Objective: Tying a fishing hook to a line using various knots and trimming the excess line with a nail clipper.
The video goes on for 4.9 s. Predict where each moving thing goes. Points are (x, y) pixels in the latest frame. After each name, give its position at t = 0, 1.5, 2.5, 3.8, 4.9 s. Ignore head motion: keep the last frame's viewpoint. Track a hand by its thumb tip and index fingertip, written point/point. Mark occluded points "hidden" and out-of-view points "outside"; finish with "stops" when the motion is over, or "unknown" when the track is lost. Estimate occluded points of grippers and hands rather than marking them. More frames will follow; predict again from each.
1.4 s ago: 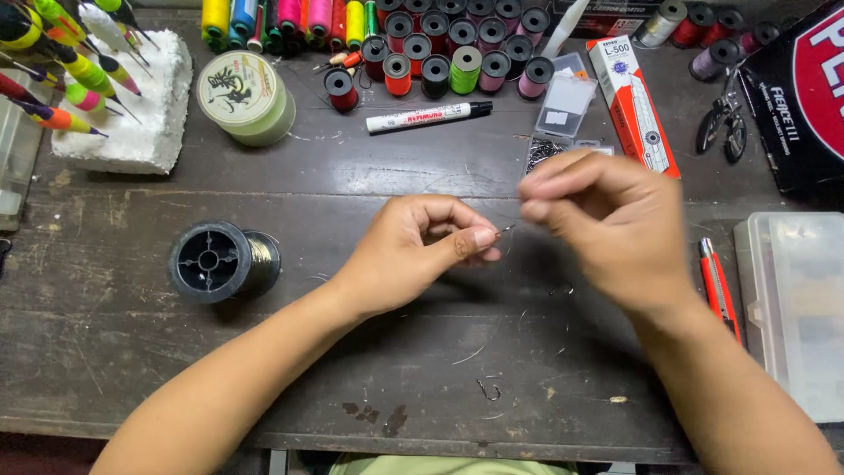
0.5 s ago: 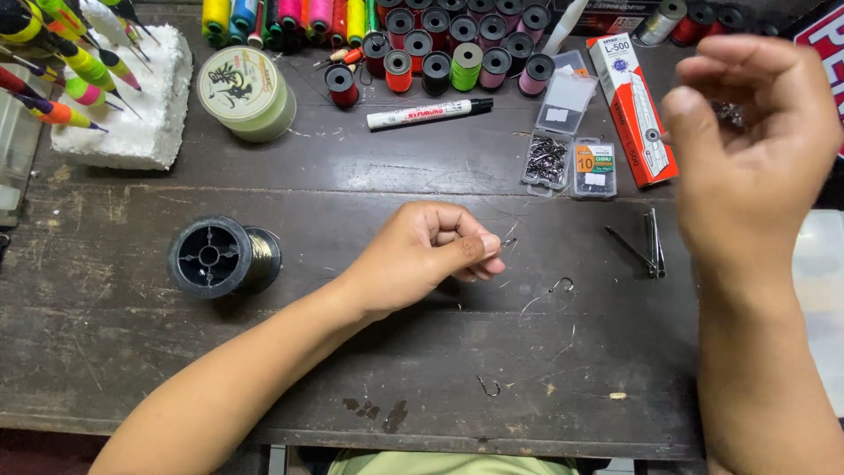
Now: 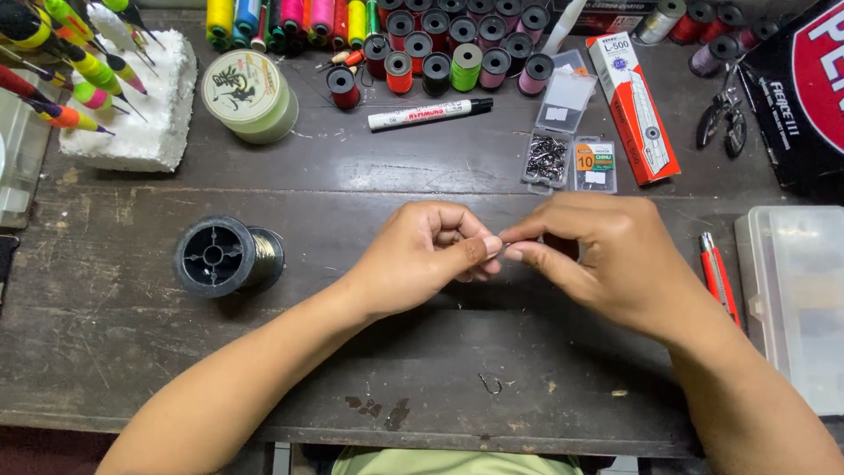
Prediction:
small metal fishing hook: (505, 247) (505, 282) (499, 269) (488, 249) (490, 258)
thin clear fishing line: (501, 234) (519, 229) (529, 246) (498, 260) (507, 244)
left hand: (499, 242)/(494, 257) (489, 270)/(493, 265) (493, 281)/(484, 292) (485, 265)/(482, 270) (486, 272)/(480, 280)
right hand: (515, 248)/(505, 241) (518, 268)/(512, 277) (567, 205)/(570, 215) (502, 273)/(538, 256) (540, 252)/(537, 245)

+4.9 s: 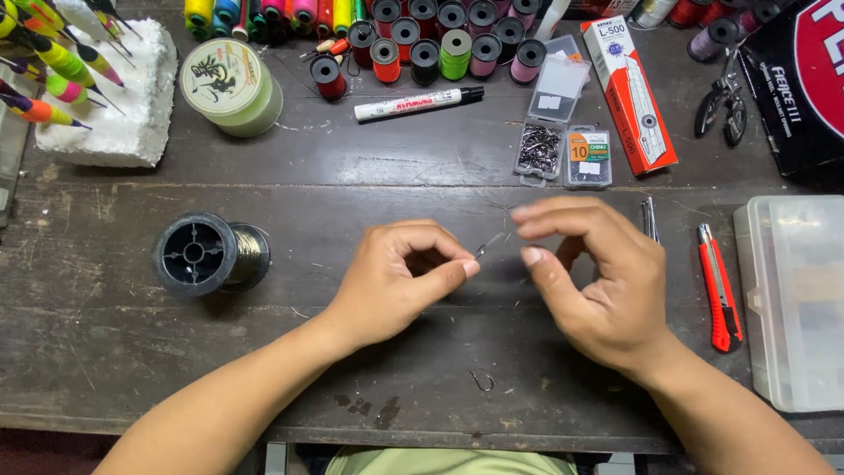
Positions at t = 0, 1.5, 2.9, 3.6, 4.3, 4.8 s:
small metal fishing hook: (480, 251) (485, 269) (477, 235) (476, 234) (489, 270) (494, 264)
thin clear fishing line: (497, 236) (489, 312) (463, 305) (463, 305) (474, 296) (487, 274)
left hand: (476, 266)/(469, 273) (484, 276)/(484, 276) (464, 244)/(462, 248) (461, 243)/(460, 246) (462, 265)/(474, 273) (471, 254)/(485, 268)
right hand: (530, 244)/(526, 236) (507, 264)/(494, 262) (498, 270)/(502, 285) (493, 284)/(502, 296) (491, 257)/(493, 262) (513, 264)/(505, 265)

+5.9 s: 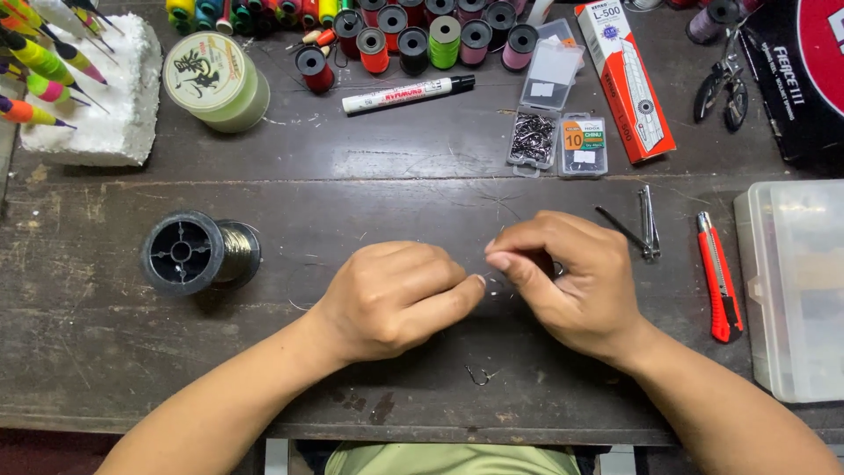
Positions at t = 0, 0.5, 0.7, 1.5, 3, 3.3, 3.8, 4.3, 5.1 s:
small metal fishing hook: (489, 285) (458, 232) (471, 258) (487, 280) (492, 280) (466, 234) (491, 275) (476, 249) (488, 271)
thin clear fishing line: (485, 267) (453, 262) (467, 266) (475, 267) (479, 262) (453, 260) (479, 262) (467, 268) (481, 265)
left hand: (474, 278)/(482, 290) (440, 240)/(448, 248) (452, 251)/(451, 266) (463, 271)/(476, 291) (465, 265)/(479, 282) (449, 241)/(454, 251) (461, 257)/(481, 277) (455, 248)/(469, 261) (469, 259)/(473, 279)
right hand: (494, 250)/(485, 254) (461, 283)/(452, 283) (479, 259)/(468, 260) (474, 245)/(468, 245) (484, 243)/(477, 246) (455, 267)/(451, 268) (486, 241)/(479, 242) (472, 269)/(463, 272) (493, 256)/(483, 259)

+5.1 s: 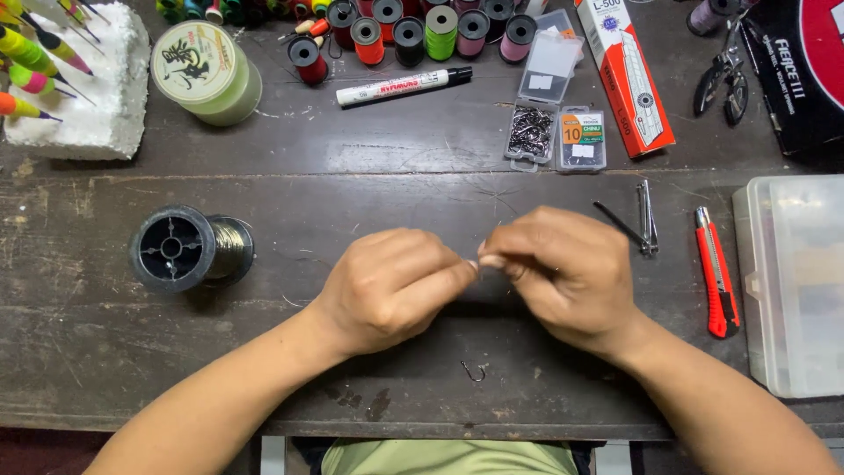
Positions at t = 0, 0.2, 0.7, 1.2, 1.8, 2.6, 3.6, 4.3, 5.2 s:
small metal fishing hook: (484, 268) (483, 269) (472, 245) (465, 234) (479, 254) (478, 246) (476, 243) (470, 238) (469, 240)
thin clear fishing line: (477, 261) (467, 283) (465, 263) (452, 259) (466, 255) (471, 234) (472, 257) (506, 220) (519, 231)
left hand: (465, 255)/(469, 276) (461, 257)/(473, 278) (451, 238)/(459, 259) (445, 243)/(454, 251) (456, 256)/(468, 267) (460, 250)/(470, 256) (461, 252)/(467, 257) (449, 243)/(452, 248) (449, 245)/(449, 254)
right hand: (489, 252)/(480, 255) (478, 243)/(463, 249) (479, 258)/(460, 263) (459, 263)/(448, 264) (472, 244)/(465, 245) (496, 214)/(484, 213) (477, 264)/(487, 256) (572, 197)/(574, 191) (651, 176)/(662, 170)

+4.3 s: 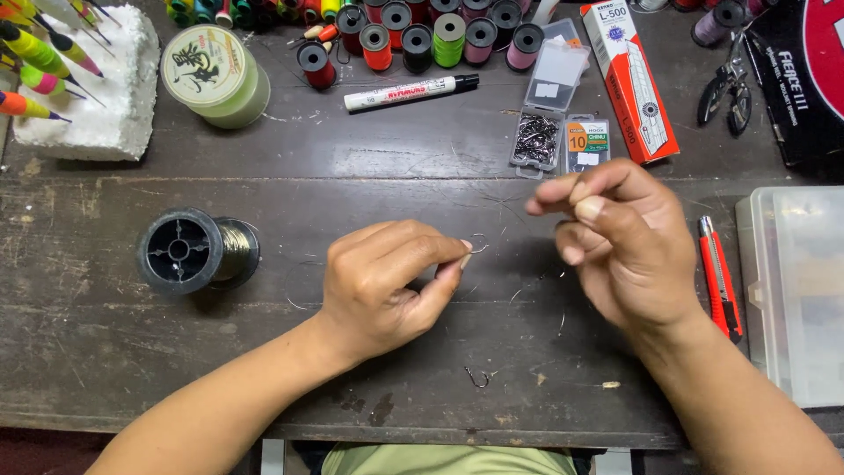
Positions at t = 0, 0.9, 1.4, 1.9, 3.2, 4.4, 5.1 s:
small metal fishing hook: (479, 244) (478, 246) (471, 240) (489, 261) (487, 272) (499, 283) (493, 256)
thin clear fishing line: (514, 227) (528, 238) (515, 241) (471, 293) stops
left hand: (458, 249)/(461, 254) (458, 251)/(458, 259) (447, 244)/(450, 253) (460, 263)/(468, 264) (456, 264)/(471, 271) (450, 259)/(468, 273) (457, 256)/(463, 264)
right hand: (579, 205)/(582, 200) (660, 187)/(671, 180) (657, 189)/(670, 185) (490, 273)/(485, 273) (489, 278)/(489, 288) (482, 284)/(518, 294) (483, 266)/(489, 275)

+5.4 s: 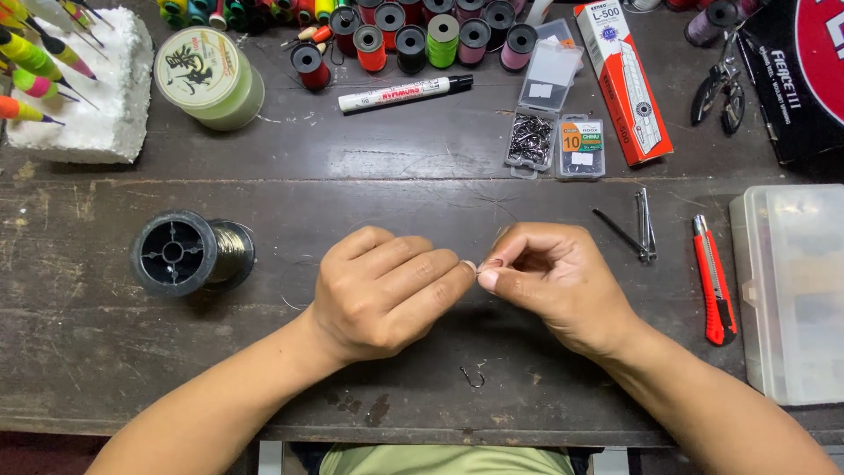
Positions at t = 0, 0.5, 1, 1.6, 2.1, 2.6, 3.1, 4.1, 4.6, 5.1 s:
small metal fishing hook: (492, 263) (495, 271) (496, 273) (485, 255) (482, 249) (479, 254) (482, 253) (488, 247) (493, 256) (506, 231)
thin clear fishing line: (476, 273) (479, 279) (479, 278) (470, 285) (466, 287) (467, 257) (478, 223) (495, 220) (469, 264) (474, 238)
small metal fishing hook: (472, 379) (472, 379) (472, 379) (472, 379) (472, 379) (472, 379) (472, 379) (472, 379) (472, 379) (449, 354)
left hand: (450, 269)/(463, 273) (457, 276)/(467, 279) (457, 273)/(466, 279) (438, 251)/(457, 259) (474, 261)/(446, 255) (470, 249)/(454, 249) (470, 249)/(462, 253) (471, 245)/(459, 253) (415, 262)/(456, 273) (453, 239)/(434, 267)
right hand: (480, 274)/(494, 282) (481, 284)/(499, 287) (482, 287)/(503, 288) (483, 262)/(489, 272) (486, 256)/(494, 269) (483, 259)/(492, 269) (486, 256)/(500, 271) (489, 250)/(504, 265) (503, 257)/(512, 267) (517, 231)/(521, 241)

